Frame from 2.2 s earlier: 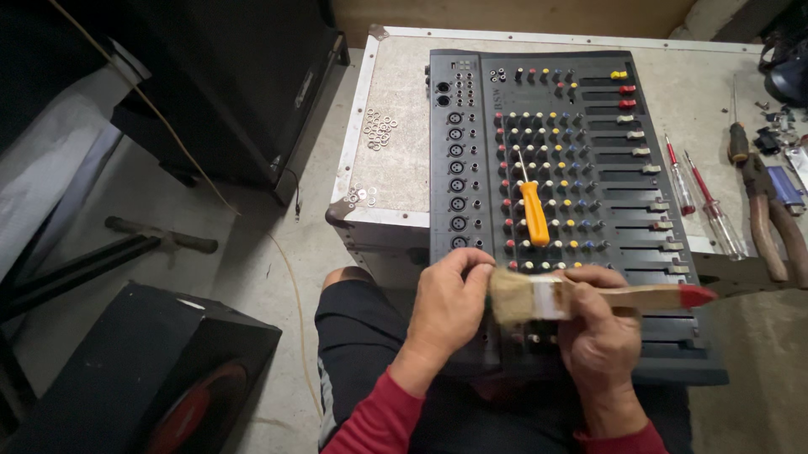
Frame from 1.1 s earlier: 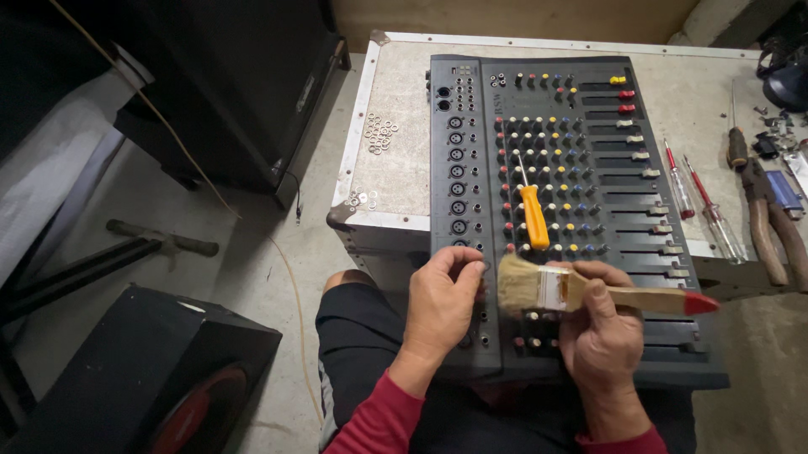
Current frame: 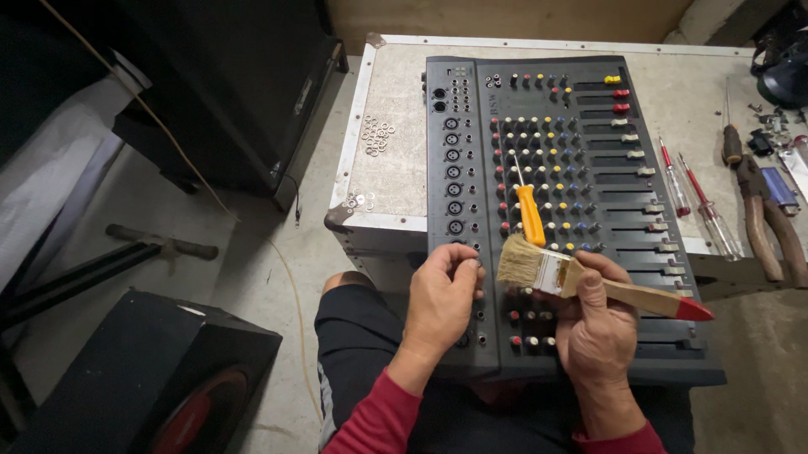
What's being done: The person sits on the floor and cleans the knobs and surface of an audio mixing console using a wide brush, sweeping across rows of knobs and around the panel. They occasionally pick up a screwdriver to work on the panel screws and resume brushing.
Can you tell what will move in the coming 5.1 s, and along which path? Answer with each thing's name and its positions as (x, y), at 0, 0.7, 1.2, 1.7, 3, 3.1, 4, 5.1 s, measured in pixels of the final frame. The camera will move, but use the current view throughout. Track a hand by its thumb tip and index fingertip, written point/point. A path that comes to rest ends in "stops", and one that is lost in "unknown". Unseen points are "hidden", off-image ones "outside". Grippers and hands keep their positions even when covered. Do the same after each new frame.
wide paintbrush with red-tipped wooden handle: (581, 280) (576, 280) (579, 276) (580, 282) (571, 293) (573, 293) (561, 297) (574, 291)
right hand: (591, 274)/(583, 255) (578, 277)/(579, 254) (592, 275)/(590, 250) (591, 273)/(580, 255) (574, 281)/(565, 272) (574, 281)/(564, 271) (558, 280)/(549, 275) (588, 275)/(576, 268)

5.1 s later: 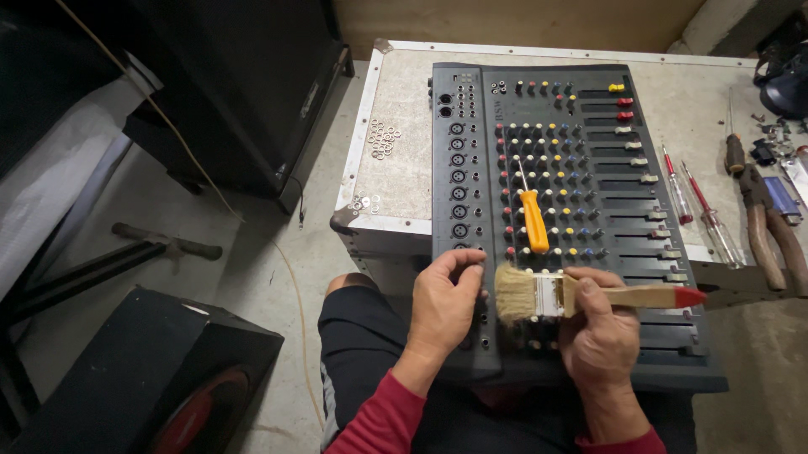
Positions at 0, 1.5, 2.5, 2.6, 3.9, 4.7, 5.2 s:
left hand: (478, 265)/(484, 256) (475, 261)/(481, 257) (446, 248)/(453, 249) (448, 251)/(454, 250) (477, 269)/(479, 275) (468, 262)/(471, 267) (466, 261)/(470, 252)
right hand: (590, 281)/(579, 274) (576, 282)/(566, 279) (561, 282)/(553, 277) (564, 282)/(554, 276) (580, 279)/(570, 265) (578, 280)/(567, 265) (594, 275)/(583, 262)

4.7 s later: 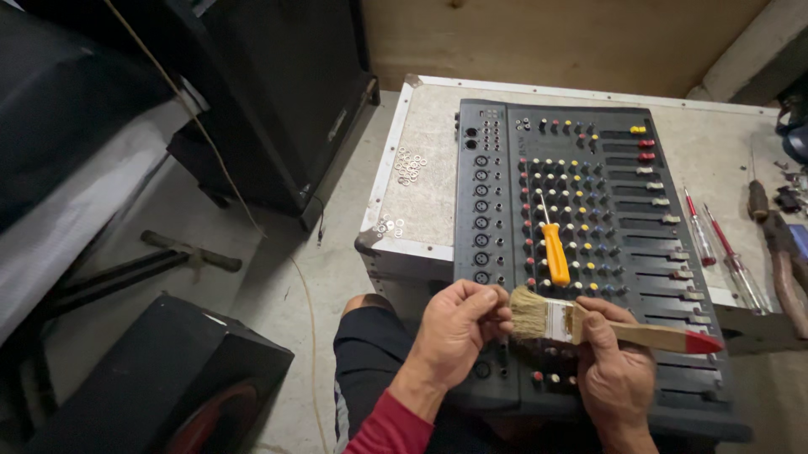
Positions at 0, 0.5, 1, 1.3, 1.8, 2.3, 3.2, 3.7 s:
wide paintbrush with red-tipped wooden handle: (591, 327) (604, 324) (607, 335) (593, 341) (607, 344) (612, 332) (605, 347) (603, 345)
left hand: (487, 290)/(489, 296) (485, 290)/(489, 281) (500, 296)/(502, 282) (499, 296)/(502, 284) (493, 296)/(504, 288) (496, 297)/(509, 291) (492, 294)/(506, 288) (488, 291)/(494, 290)
right hand: (597, 316)/(586, 301) (615, 313)/(603, 299) (606, 309)/(592, 308) (592, 319)/(582, 319) (609, 325)/(595, 322) (620, 323)/(613, 308) (602, 329)/(594, 325) (603, 328)/(592, 323)

